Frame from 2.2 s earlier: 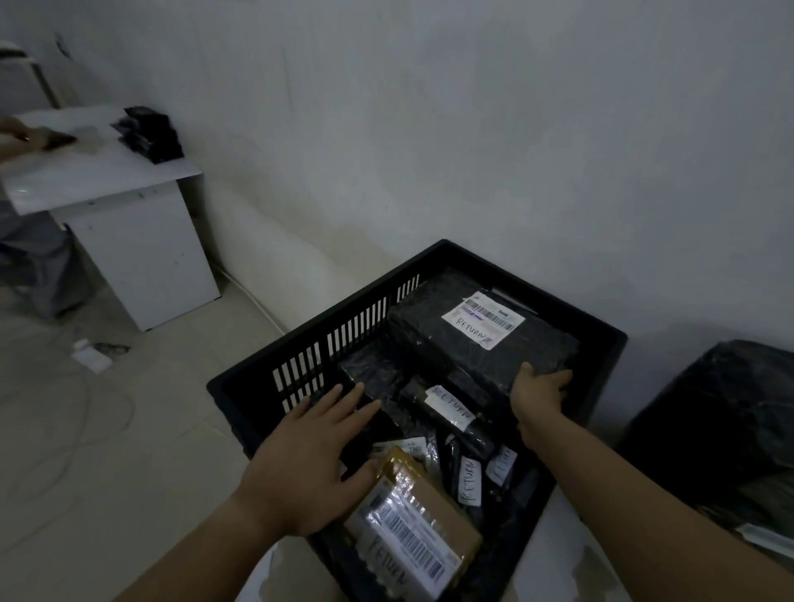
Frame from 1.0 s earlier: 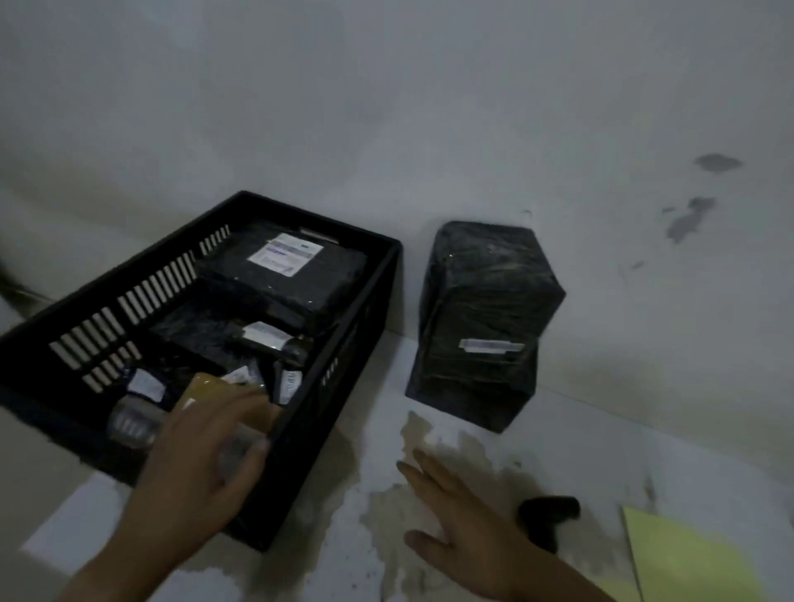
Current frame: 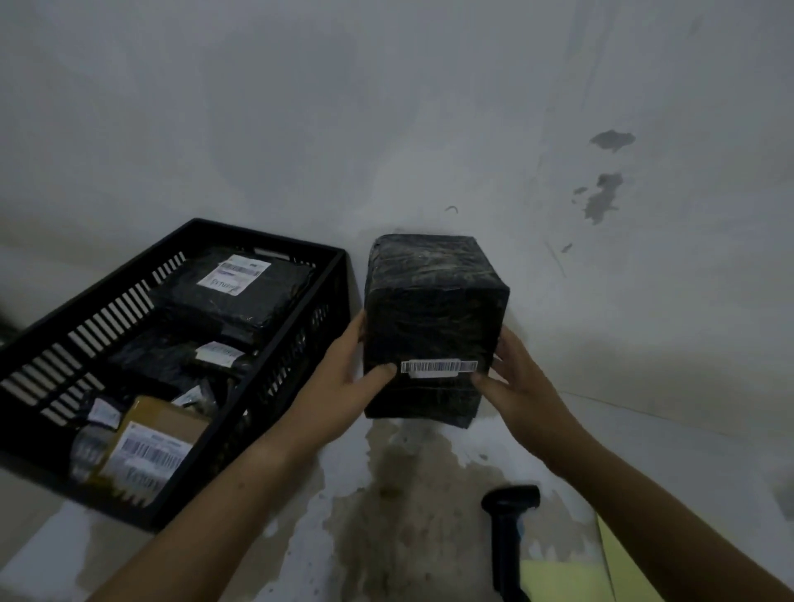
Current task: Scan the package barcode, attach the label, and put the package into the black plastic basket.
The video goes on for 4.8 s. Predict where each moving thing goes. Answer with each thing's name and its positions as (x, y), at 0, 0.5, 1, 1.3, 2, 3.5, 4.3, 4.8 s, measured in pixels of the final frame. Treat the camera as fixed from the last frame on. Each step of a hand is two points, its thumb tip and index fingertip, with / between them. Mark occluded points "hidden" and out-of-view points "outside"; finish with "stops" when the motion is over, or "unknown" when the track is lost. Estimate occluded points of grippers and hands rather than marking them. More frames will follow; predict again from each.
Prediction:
tall black wrapped package: (434, 317) (420, 496) (413, 500) (415, 505) (405, 473) (405, 474) (398, 493) (402, 490)
black handheld barcode scanner: (509, 531) (509, 531) (510, 537) (510, 526) outside outside (487, 512) (481, 521)
left hand: (396, 357)/(383, 300) (376, 531)/(367, 469) (372, 526)/(359, 473) (368, 525)/(365, 483) (364, 519)/(342, 465) (375, 538)/(346, 469) (362, 522)/(354, 474) (367, 521)/(361, 475)
right hand: (471, 371)/(475, 323) (459, 538)/(473, 469) (497, 519)/(508, 494) (485, 567)/(513, 539) outside outside (477, 547)/(506, 511) (465, 571)/(504, 522)

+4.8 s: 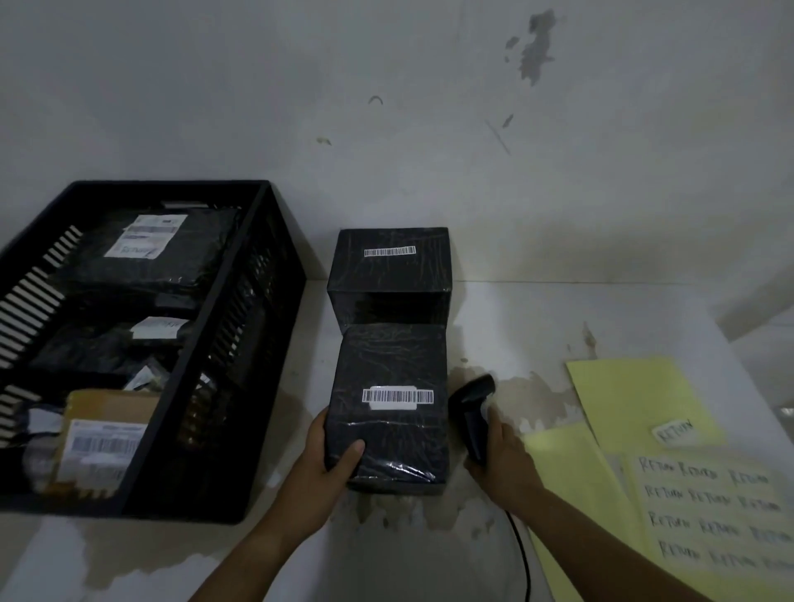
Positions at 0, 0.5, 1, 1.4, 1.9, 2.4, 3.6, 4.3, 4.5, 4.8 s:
tall black wrapped package: (391, 405) (379, 406) (379, 406) (379, 406) (379, 406) (379, 406) (391, 407) (390, 411) (397, 413) (360, 357)
white RETURN label: (674, 432) (674, 432) (674, 432) (672, 434) (693, 440) (571, 432) (394, 439) (391, 443) (398, 444) (353, 407)
left hand: (360, 440)/(346, 401) (420, 465)/(403, 408) (592, 537)/(594, 472) (585, 548)/(580, 467) (603, 534)/(581, 463) (550, 431)/(548, 428) (379, 421)/(346, 387) (376, 429)/(349, 391) (377, 432)/(353, 392) (318, 390)/(286, 337)
right hand: (466, 457)/(493, 407) (568, 513)/(573, 458) (711, 454)/(706, 423) (697, 433)/(690, 413) (717, 427)/(717, 428) (601, 424)/(613, 426) (410, 421)/(441, 381) (409, 424)/(433, 383) (421, 425)/(437, 389) (393, 387)/(419, 346)

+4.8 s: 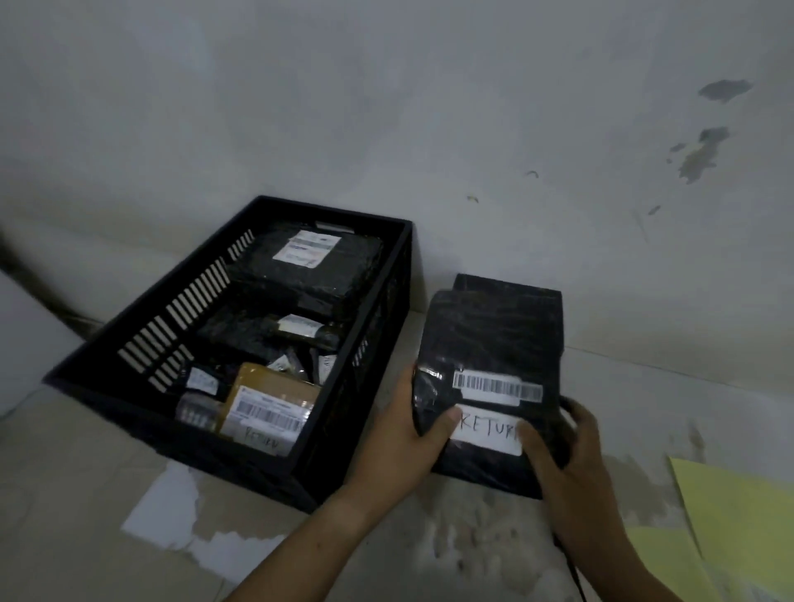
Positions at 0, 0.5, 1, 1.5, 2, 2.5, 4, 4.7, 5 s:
tall black wrapped package: (489, 387) (229, 249) (161, 257) (182, 322) (146, 317) (169, 319) stops
wide black wrapped package: (515, 293) (515, 293) (515, 293) (515, 293) (515, 293) (490, 319) (470, 432) (465, 440) (474, 437)
black handheld barcode scanner: (566, 428) (566, 428) (566, 428) (566, 428) (566, 428) (566, 428) (557, 475) (566, 478) (630, 535)
white RETURN label: (488, 429) (220, 295) (124, 274) (142, 343) (137, 342) stops
left hand: (457, 407)/(434, 355) (147, 301)/(134, 269) (51, 261)/(69, 254) (95, 332)/(105, 326) (151, 318)/(152, 305) (445, 320)/(444, 298) (445, 466)/(409, 406) (463, 469)/(399, 392) (470, 476)/(407, 396)
right hand: (524, 421)/(549, 390) (263, 314)/(289, 248) (143, 300)/(208, 250) (178, 364)/(220, 313) (201, 388)/(216, 309) (521, 365)/(541, 316) (556, 513)/(557, 471) (555, 509)/(575, 485) (616, 549)/(606, 561)

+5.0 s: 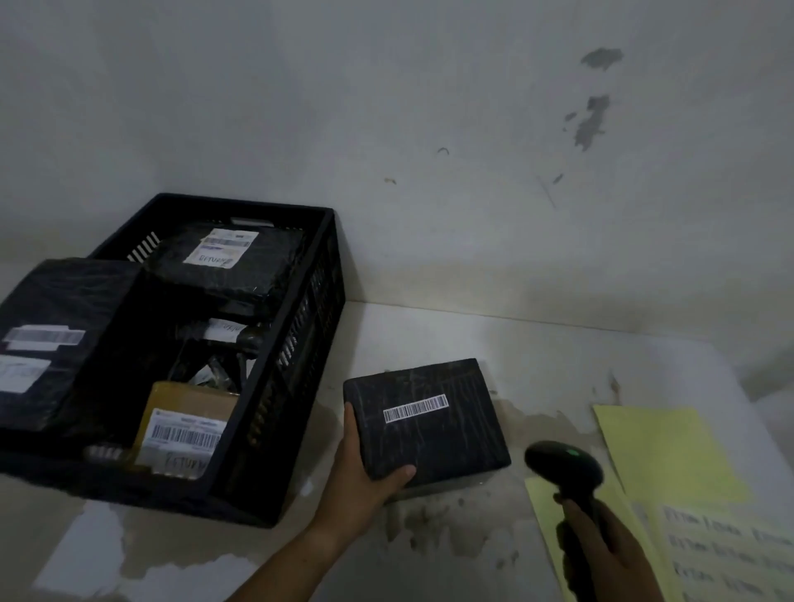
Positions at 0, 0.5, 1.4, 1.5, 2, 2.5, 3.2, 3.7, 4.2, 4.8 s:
wide black wrapped package: (426, 422) (446, 425) (439, 426) (439, 425) (433, 409) (431, 413) (384, 406) stops
black handheld barcode scanner: (569, 494) (494, 532) (478, 539) (476, 534) (559, 435) (527, 431) (512, 442) stops
left hand: (416, 464)/(349, 393) (439, 480)/(364, 412) (423, 481)/(351, 417) (424, 481)/(353, 415) (418, 439)/(361, 373) (417, 441)/(366, 378) (552, 501)/(549, 443) (681, 565)/(664, 493) (681, 585)/(646, 476) (684, 587)/(651, 481)
right hand: (555, 511)/(548, 524) (502, 583)/(472, 552) (454, 592)/(452, 557) (462, 570)/(453, 546) (544, 454)/(548, 427) (515, 464)/(541, 432) (610, 557)/(623, 500) (746, 570)/(738, 530) (709, 525)/(703, 499) (705, 514)/(699, 508)

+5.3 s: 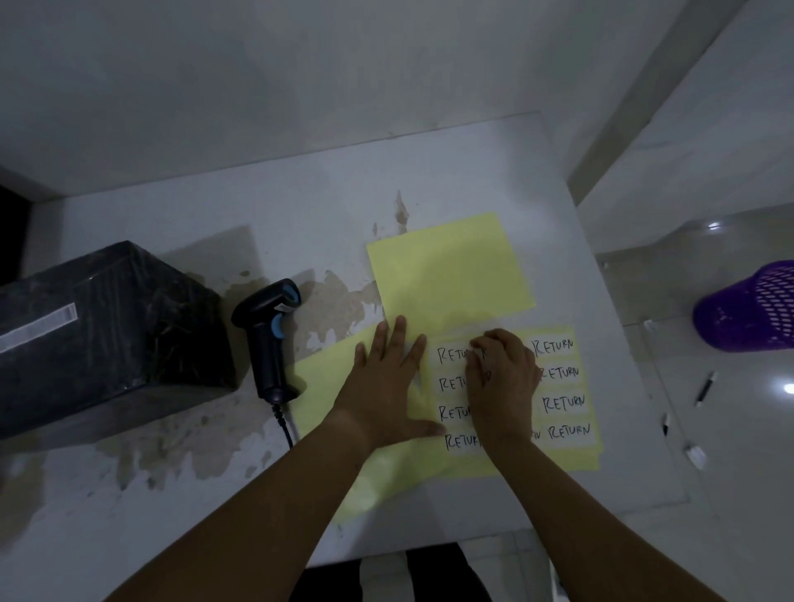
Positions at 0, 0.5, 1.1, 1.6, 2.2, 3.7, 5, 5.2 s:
wide black wrapped package: (102, 341) (102, 341) (102, 341) (102, 341) (102, 341) (102, 341) (167, 328) (169, 330)
white RETURN label: (454, 355) (454, 355) (454, 355) (454, 355) (451, 357) (458, 364) outside outside
left hand: (445, 427)/(421, 330) (441, 426)/(420, 332) (433, 430)/(421, 333) (436, 431)/(423, 333) (434, 430)/(423, 334) (428, 418)/(418, 344) outside outside
right hand: (475, 356)/(476, 347) (473, 358)/(471, 352) (474, 357)/(473, 347) (474, 358)/(473, 344) (471, 357)/(472, 345) (482, 349)/(477, 361) (16, 371)/(3, 370) (12, 374)/outside

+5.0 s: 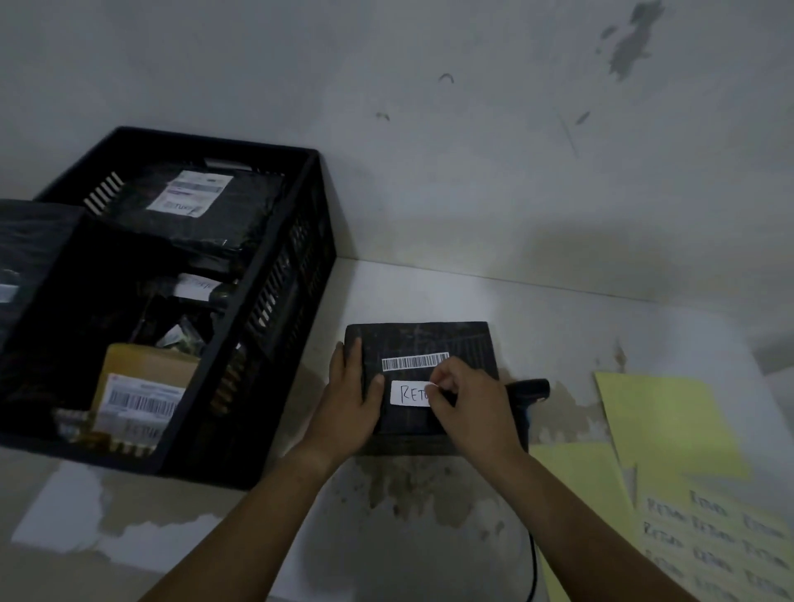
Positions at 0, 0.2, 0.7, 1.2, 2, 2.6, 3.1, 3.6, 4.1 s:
wide black wrapped package: (422, 379) (420, 381) (420, 379) (420, 380) (437, 381) (196, 201) (149, 220) (108, 242) (114, 252)
white RETURN label: (412, 393) (408, 394) (413, 393) (416, 394) (429, 398) (187, 235) (149, 216) (107, 220) (107, 223)
left hand: (381, 372)/(356, 332) (382, 378)/(354, 334) (401, 387)/(356, 332) (403, 387)/(356, 332) (392, 395)/(366, 383) (41, 304)/outside (52, 324)/outside outside outside
right hand: (427, 387)/(433, 385) (419, 388)/(427, 385) (418, 393)/(427, 381) (432, 377)/(498, 343) (471, 394)/(482, 371) (258, 184)/(265, 136) (181, 137)/(160, 121) (124, 165)/(120, 121) (135, 160)/(162, 122)

